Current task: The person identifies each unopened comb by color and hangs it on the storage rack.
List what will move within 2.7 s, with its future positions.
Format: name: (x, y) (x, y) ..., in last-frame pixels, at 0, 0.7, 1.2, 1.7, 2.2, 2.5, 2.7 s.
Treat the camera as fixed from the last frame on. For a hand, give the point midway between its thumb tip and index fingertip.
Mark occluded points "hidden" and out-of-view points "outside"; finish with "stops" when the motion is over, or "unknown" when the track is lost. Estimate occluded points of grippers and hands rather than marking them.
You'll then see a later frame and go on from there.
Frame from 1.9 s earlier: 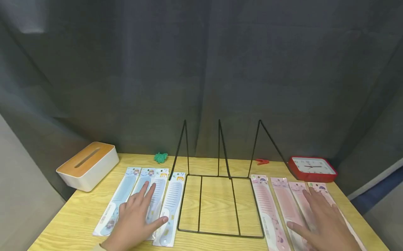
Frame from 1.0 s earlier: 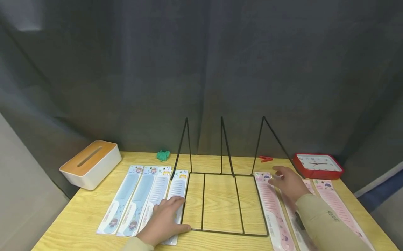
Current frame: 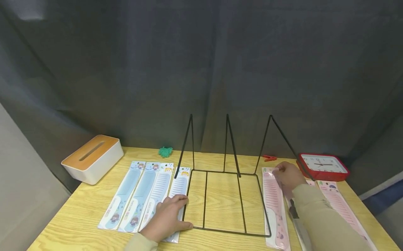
packaged pink wide-tooth comb: (274, 206) (263, 214) (238, 231) (234, 216) (230, 180) (225, 158) (224, 150)
right hand: (279, 170) (269, 167) (253, 188) (248, 172) (242, 142) (239, 126) (238, 121)

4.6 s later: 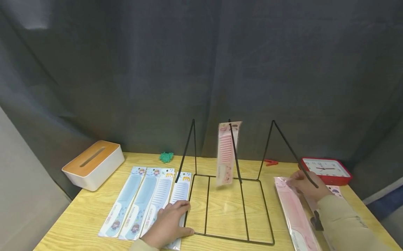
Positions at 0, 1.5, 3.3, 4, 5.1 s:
packaged pink fine-tooth comb: (295, 213) (233, 199) (223, 154) stops
packaged pink fine-tooth comb: hidden (325, 213) (318, 214) (315, 210) (239, 223)
right hand: (292, 181) (248, 159) (315, 185) (306, 176) (250, 185)

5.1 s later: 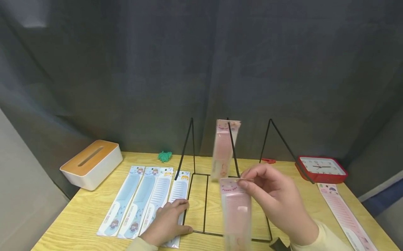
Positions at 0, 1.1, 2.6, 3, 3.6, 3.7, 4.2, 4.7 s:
packaged pink fine-tooth comb: (237, 220) (225, 160) (224, 150) stops
packaged pink wide-tooth comb: (345, 215) (345, 215) hidden (331, 207) (264, 226) (254, 231) (241, 230) (232, 190)
right hand: (248, 182) (239, 129) unknown

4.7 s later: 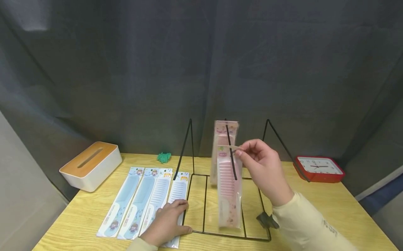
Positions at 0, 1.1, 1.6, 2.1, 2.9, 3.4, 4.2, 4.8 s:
packaged pink wide-tooth comb: (230, 189) (221, 153) stops
packaged blue wide-tooth comb: (178, 197) (178, 197) (178, 197) (178, 197) (175, 205) (175, 208) (172, 224) (176, 218)
left hand: (197, 215) (198, 214) (198, 214) (191, 192) (185, 175) (184, 174) (174, 182) (176, 174)
right hand: (243, 151) (250, 173) (262, 207) (262, 219) (262, 219) unknown

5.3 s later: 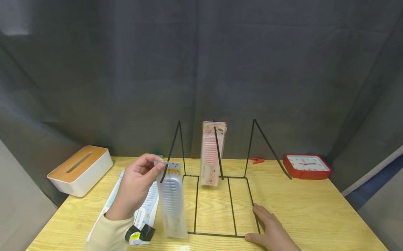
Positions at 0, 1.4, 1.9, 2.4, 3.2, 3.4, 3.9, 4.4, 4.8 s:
packaged blue wide-tooth comb: (173, 202) (179, 152) (179, 152) (179, 152) (179, 152) (179, 152) (179, 152) hidden hidden
packaged blue wide-tooth comb: (147, 207) (147, 207) (152, 200) (150, 205) (157, 228) (163, 226) (166, 215) (182, 161) (180, 158)
left hand: (171, 163) (161, 167) (161, 171) (159, 166) (160, 179) (163, 178) (170, 168) (179, 132) (176, 132)

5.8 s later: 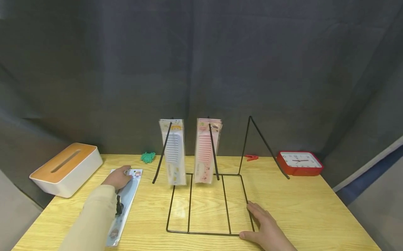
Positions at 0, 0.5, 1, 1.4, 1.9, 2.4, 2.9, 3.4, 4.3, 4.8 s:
packaged blue fine-tooth comb: (125, 204) (124, 210) (124, 214) (139, 228) (153, 224) (162, 192) (172, 156) (173, 153) stops
packaged blue fine-tooth comb: (106, 194) (106, 194) (106, 194) (106, 194) (106, 194) (106, 194) (106, 194) (106, 194) (109, 207) (114, 211)
left hand: (139, 171) (139, 175) (142, 168) (150, 187) (158, 181) (166, 156) (171, 130) (142, 139) (126, 175) (139, 163)

